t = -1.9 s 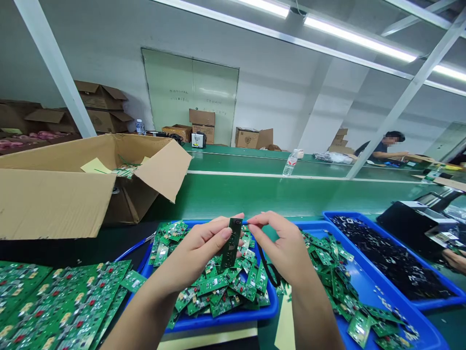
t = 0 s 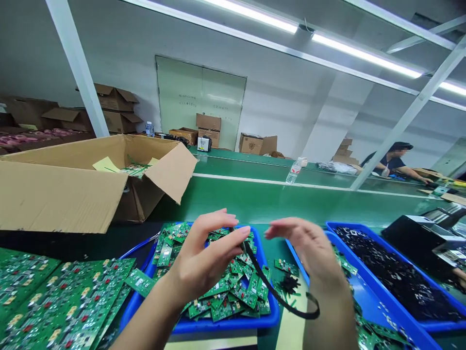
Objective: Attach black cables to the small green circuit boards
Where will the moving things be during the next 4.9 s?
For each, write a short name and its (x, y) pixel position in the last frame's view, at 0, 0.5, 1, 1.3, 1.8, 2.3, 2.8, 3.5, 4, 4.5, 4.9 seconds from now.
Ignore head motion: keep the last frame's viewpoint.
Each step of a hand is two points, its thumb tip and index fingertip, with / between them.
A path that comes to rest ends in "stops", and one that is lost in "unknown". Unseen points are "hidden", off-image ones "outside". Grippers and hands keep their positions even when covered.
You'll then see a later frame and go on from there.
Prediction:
small green circuit board: (237, 241) (240, 236) (240, 238) (248, 234) (250, 234) (249, 234) (249, 242) (248, 251) (249, 246) (249, 234) (248, 236)
flat black cable strip: (275, 295) (282, 313) (282, 284) (265, 259) (268, 252) (251, 263) (252, 265) (259, 289) (246, 269) (254, 233) (265, 246)
left hand: (232, 244)/(251, 231) (229, 237)/(247, 224) (241, 251)/(250, 220) (251, 247)/(260, 219) (251, 248)/(260, 220) (248, 244)/(257, 218) (251, 243)/(265, 234) (252, 248)/(264, 245) (251, 242)/(262, 227) (251, 240)/(257, 223) (246, 243)/(256, 222)
right hand: (293, 229)/(279, 227) (256, 268)/(254, 291) (252, 250)/(256, 266) (261, 231)/(258, 221) (277, 237)/(261, 223) (258, 236)/(253, 242) (257, 245)/(258, 255) (260, 247)/(264, 257) (256, 240)/(260, 252) (260, 240)/(255, 249) (266, 238)/(263, 220)

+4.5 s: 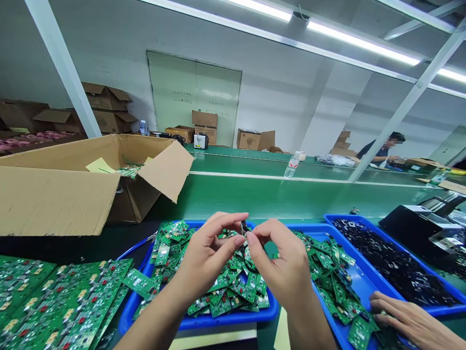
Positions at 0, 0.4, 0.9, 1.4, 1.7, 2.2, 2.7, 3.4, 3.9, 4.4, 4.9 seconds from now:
small green circuit board: (242, 231) (240, 233) (239, 237) (237, 251) (229, 222) (212, 208) (211, 206) (208, 205) (240, 228) hidden hidden
flat black cable strip: (248, 229) (257, 243) (243, 230) (255, 255) (276, 228) (270, 230) (268, 233) (300, 238) (261, 194) (321, 201) (341, 213)
left hand: (244, 237)/(250, 219) (238, 240)/(248, 219) (236, 240)/(252, 221) (229, 239)/(241, 227) (217, 214)/(209, 203) (204, 205)/(191, 196) (202, 207)/(192, 196) (201, 205)/(194, 191) (236, 221)/(230, 205) (264, 297)/(269, 268) (262, 291)/(273, 295)
right hand: (253, 237)/(248, 246) (260, 234)/(256, 216) (249, 237)/(243, 243) (262, 226)/(259, 233) (310, 214)/(307, 215) (297, 246)/(301, 243) (298, 245)/(302, 248) (333, 233)/(358, 216) (248, 227)/(283, 187) (306, 225)/(331, 200) (323, 219)/(356, 209)

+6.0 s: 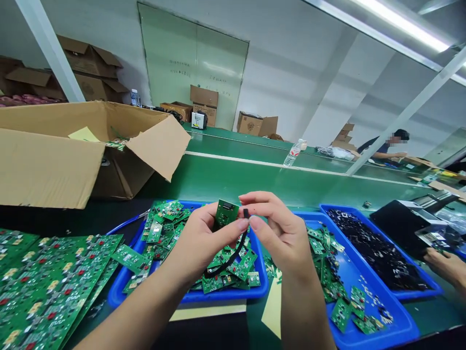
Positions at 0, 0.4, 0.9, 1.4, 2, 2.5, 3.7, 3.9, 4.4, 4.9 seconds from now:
small green circuit board: (225, 217) (224, 216) (219, 212) (219, 211) (224, 218) (229, 216) (232, 220) (234, 221) (239, 224) (233, 210)
flat black cable strip: (234, 255) (234, 258) (231, 248) (235, 236) (238, 214) (254, 269) (261, 257) (253, 209) (260, 248) (246, 193)
left hand: (249, 222)/(240, 228) (244, 220)/(236, 224) (239, 215)/(233, 218) (240, 212)/(237, 213) (234, 211)/(242, 216) (237, 216)/(250, 205) (237, 210)/(245, 229) (237, 209)/(238, 236) (242, 216)/(239, 247) (232, 215)/(248, 200)
right hand: (251, 222)/(240, 218) (257, 212)/(243, 204) (245, 214)/(237, 200) (242, 220)/(237, 223) (247, 223)/(242, 232) (246, 221)/(239, 235) (251, 214)/(249, 222) (254, 212)/(254, 193) (255, 213)/(245, 218) (280, 211)/(272, 209)

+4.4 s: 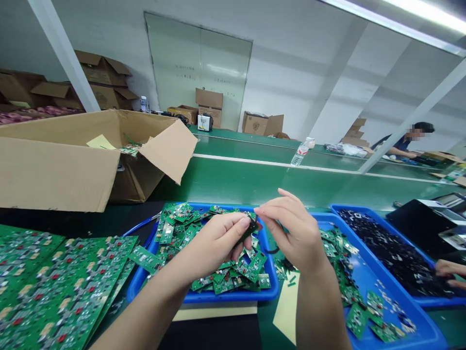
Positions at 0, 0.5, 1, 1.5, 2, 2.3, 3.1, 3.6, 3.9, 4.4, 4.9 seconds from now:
small green circuit board: (249, 227) (243, 213) (249, 221) (239, 208) (250, 217) (247, 217) (256, 221) (248, 214) (249, 218) (251, 216) (250, 212)
flat black cable strip: (271, 250) (255, 195) (264, 203) (256, 272) (282, 289) (291, 277) (288, 266) (289, 273) (288, 268) (257, 214) (275, 254)
left hand: (252, 218)/(250, 248) (242, 217)/(257, 202) (247, 232)/(263, 204) (238, 216)/(250, 189) (240, 221)/(262, 205) (247, 226)/(261, 202) (250, 233)/(267, 214) (247, 220)/(256, 201) (249, 229)/(259, 204) (251, 229)/(262, 205) (252, 219)/(257, 198)
right hand: (265, 215)/(255, 220) (290, 213)/(283, 212) (266, 221)/(261, 230) (342, 322)/outside (261, 228)/(257, 247) (258, 229)/(257, 253) (256, 226)/(260, 239) (259, 229)/(261, 246) (255, 231)/(257, 247) (258, 220)/(254, 227) (263, 213)/(261, 184)

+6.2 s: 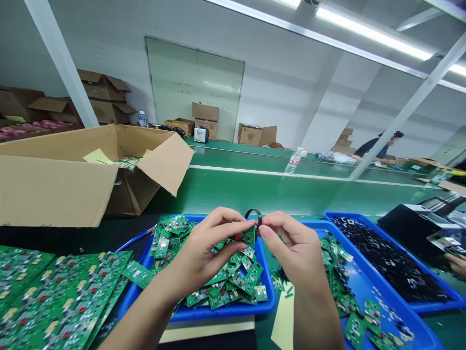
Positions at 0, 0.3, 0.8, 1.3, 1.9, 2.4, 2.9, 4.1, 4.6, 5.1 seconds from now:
small green circuit board: (248, 236) (245, 233) (242, 233) (246, 233) (234, 226) (242, 227) (244, 234) (243, 216) hidden hidden
flat black cable strip: (253, 212) (263, 212) (278, 278) (278, 275) (268, 260) (275, 267) (280, 262) (267, 176) (286, 183) (297, 200)
left hand: (242, 242)/(261, 226) (241, 240)/(256, 221) (237, 238)/(249, 223) (228, 230)/(248, 224) (221, 227)/(235, 217) (226, 228)/(244, 218) (231, 235)/(252, 222) (245, 227)/(250, 214) (232, 218)/(232, 208) (216, 240)/(212, 235)
right hand: (260, 229)/(258, 233) (258, 229)/(258, 242) (334, 254)/(324, 277) (255, 241)/(254, 260) (262, 227)/(244, 241) (248, 235)/(249, 252) (251, 241)/(256, 257) (257, 222)/(267, 188) (284, 215)/(285, 190) (296, 222)/(302, 208)

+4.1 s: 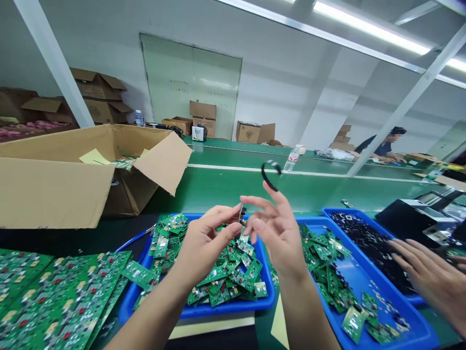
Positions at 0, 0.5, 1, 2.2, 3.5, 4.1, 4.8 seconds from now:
small green circuit board: hidden hidden hidden (231, 213) (211, 212) (220, 224) (215, 221)
flat black cable strip: (265, 174) (284, 181) (295, 197) (242, 180) (239, 215) (240, 222) (236, 219)
left hand: (243, 225)/(248, 213) (231, 216)/(231, 206) (215, 239)/(211, 234) (216, 205)/(214, 215) (227, 217)/(227, 213) (241, 229)/(229, 238) (235, 226)/(228, 234)
right hand: (255, 220)/(265, 187) (282, 213)/(283, 188) (294, 220)/(301, 206) (237, 223)/(242, 191) (255, 223)/(247, 221) (253, 224)/(234, 216) (243, 224)/(234, 219)

